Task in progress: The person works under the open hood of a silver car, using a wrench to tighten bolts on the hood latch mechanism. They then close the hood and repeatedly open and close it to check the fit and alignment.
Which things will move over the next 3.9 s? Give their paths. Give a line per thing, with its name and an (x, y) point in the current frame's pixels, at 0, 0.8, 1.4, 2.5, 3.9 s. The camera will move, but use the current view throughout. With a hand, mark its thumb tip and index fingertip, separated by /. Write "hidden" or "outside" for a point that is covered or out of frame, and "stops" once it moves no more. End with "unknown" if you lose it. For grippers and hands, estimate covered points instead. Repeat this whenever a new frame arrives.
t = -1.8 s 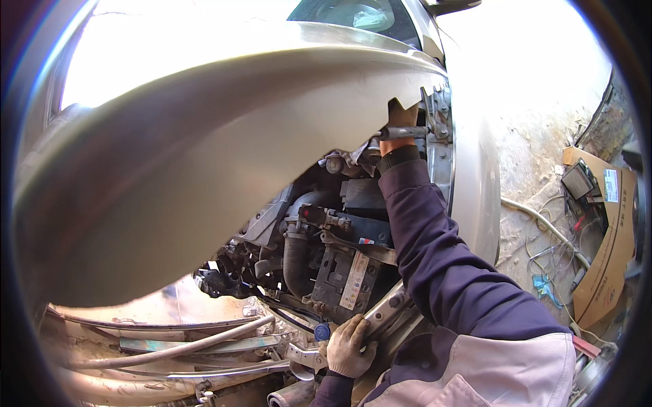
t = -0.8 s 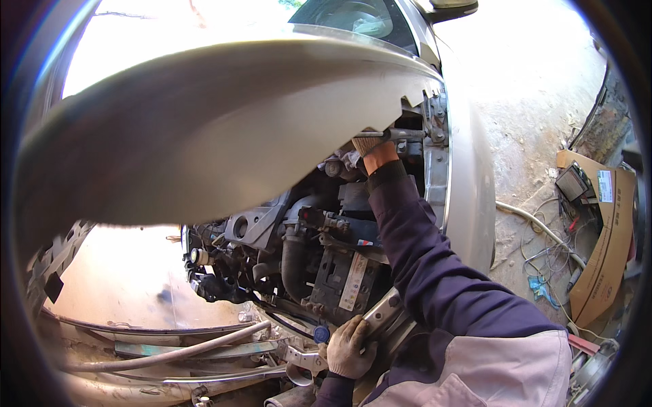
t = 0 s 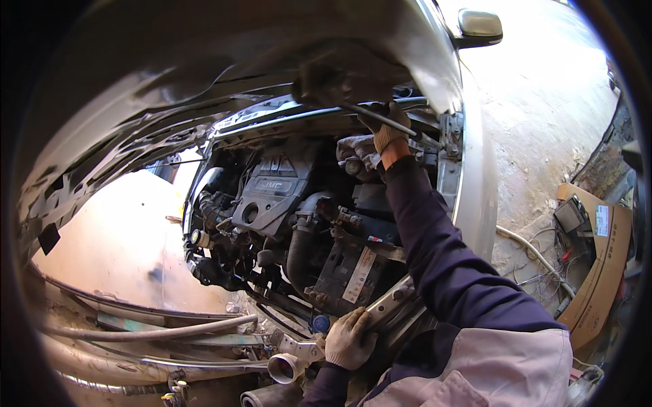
right hand: (394, 102)/(383, 101) (390, 98)/(380, 96) (393, 101)/(389, 102) (389, 103)/(380, 103) (386, 91)/(373, 88)

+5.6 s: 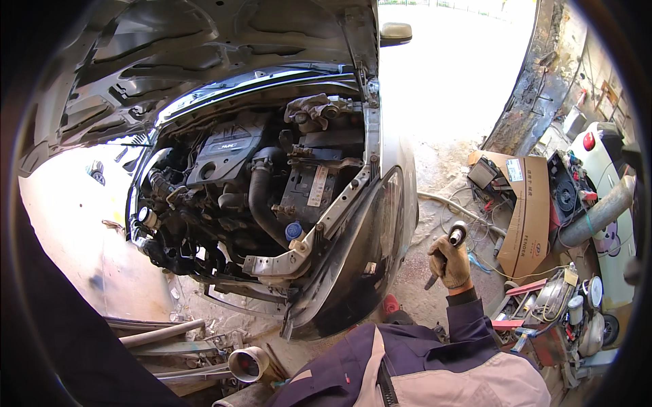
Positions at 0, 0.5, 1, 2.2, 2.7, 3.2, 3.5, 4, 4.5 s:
silver car hood: hidden hidden (197, 71) (210, 175) (222, 176) (228, 173) (239, 169) (249, 168) (248, 175)
ratchet wrench with socket: (448, 251) (483, 231) (478, 206) (317, 265) (325, 280) (326, 285) (328, 290) (327, 290) (323, 290)
right hand: (440, 240)/(433, 252) (494, 209)/(465, 217) (473, 180)/(438, 158) (301, 245)/(285, 202) (310, 266)/(299, 230) (312, 275)/(301, 236) (319, 282)/(311, 250) (329, 287)/(319, 259) (328, 290)/(322, 267)

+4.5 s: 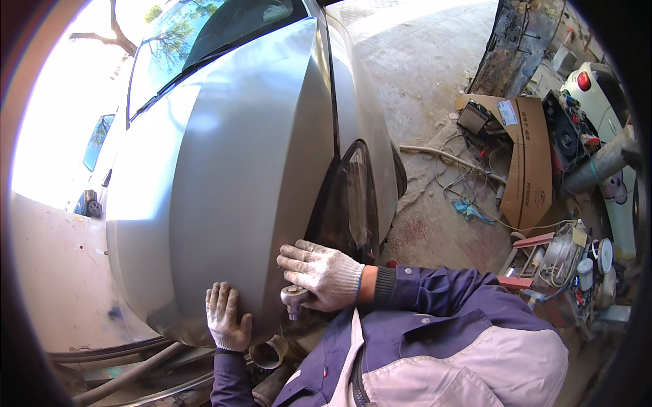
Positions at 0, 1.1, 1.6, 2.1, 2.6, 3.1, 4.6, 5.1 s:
silver car hood: (214, 178) (222, 179) (223, 178) (224, 159) (236, 135) (244, 117) (248, 105) (248, 105)
ratchet wrench with socket: (294, 299) (300, 291) (300, 287) (377, 229) (432, 148) (411, 102) (301, 41) (302, 47)
left hand: (251, 313)/(233, 291) (257, 307)/(241, 287) (267, 297)/(244, 279) (289, 259)/(254, 251) (317, 139)/(287, 119) (320, 118)/(292, 96) (314, 113)/(281, 126) (316, 112)/(283, 126)
right hand: (300, 299)/(290, 275) (309, 292)/(302, 276) (306, 288)/(294, 284) (379, 238)/(375, 234) (430, 154)/(427, 157) (410, 106)/(410, 109) (306, 36)/(315, 48) (309, 42)/(318, 53)

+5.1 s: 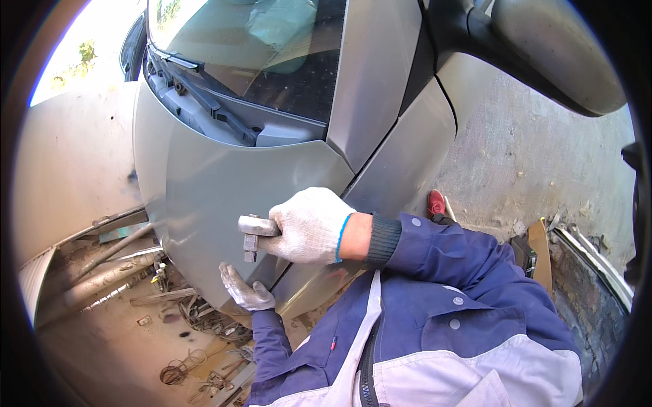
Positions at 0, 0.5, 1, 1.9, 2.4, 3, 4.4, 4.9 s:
ratchet wrench with socket: (259, 229) (268, 217) (280, 196) (350, 145) (361, 131) (355, 133) (231, 274) (221, 279)
left hand: (256, 280)/(229, 265) (254, 277)/(230, 263) (251, 270)/(230, 258) (236, 273)/(226, 267) (261, 268)/(239, 273) (306, 277)/(275, 284) (239, 298)/(227, 292) (206, 286)/(208, 281)
right hand: (265, 244)/(289, 238) (267, 235)/(291, 225) (268, 219)/(291, 206) (312, 129)/(344, 145) (314, 107)/(347, 123) (311, 110)/(344, 128) (222, 273)/(240, 276) (216, 281)/(230, 282)

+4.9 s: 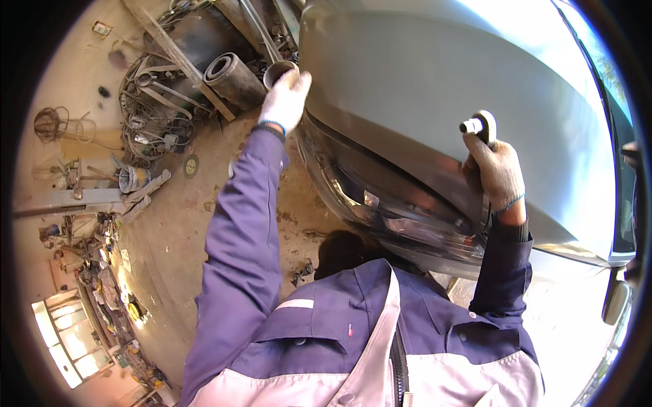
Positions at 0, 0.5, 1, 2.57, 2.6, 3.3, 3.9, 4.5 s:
ratchet wrench with socket: (483, 148) (472, 131) (419, 95) (403, 94) (405, 92) (388, 28) outside outside
left hand: (306, 72)/(298, 70) (377, 80)/(384, 51) (365, 82)/(381, 60) (324, 121)/(344, 98) (318, 119)/(340, 99) (297, 32)/(303, 26) outside outside
right hand: (465, 132)/(470, 162) (453, 112)/(455, 146) (401, 89)/(406, 111) (390, 92)/(388, 105) (394, 90)/(389, 103) (389, 21)/(379, 31) outside outside

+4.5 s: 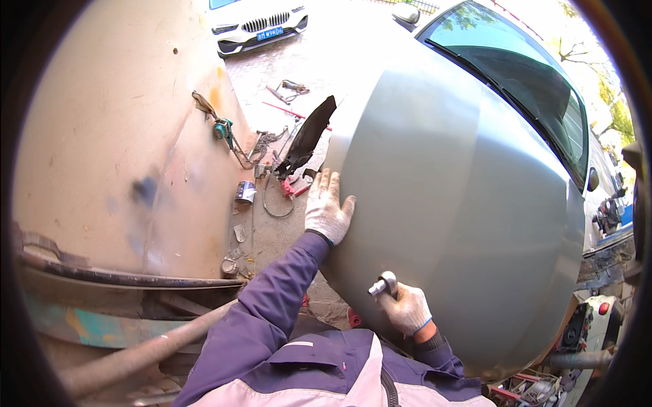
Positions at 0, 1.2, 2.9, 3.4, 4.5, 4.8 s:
silver car hood: (448, 193) (448, 193) (448, 193) (448, 193) (452, 210) (451, 210)
ratchet wrench with socket: (386, 286) (343, 242) (326, 232) (343, 242) (429, 375) (433, 378)
left hand: (351, 199)/(331, 173) (361, 223)/(349, 187) (341, 212)/(336, 181) (339, 201)/(328, 174) (329, 264)/(335, 278) (328, 266)/(336, 275)
right hand: (379, 293)/(378, 292) (331, 246)/(339, 252) (317, 236)/(329, 248) (329, 252)/(335, 256) (449, 364)/(436, 370) (447, 364)/(439, 369)

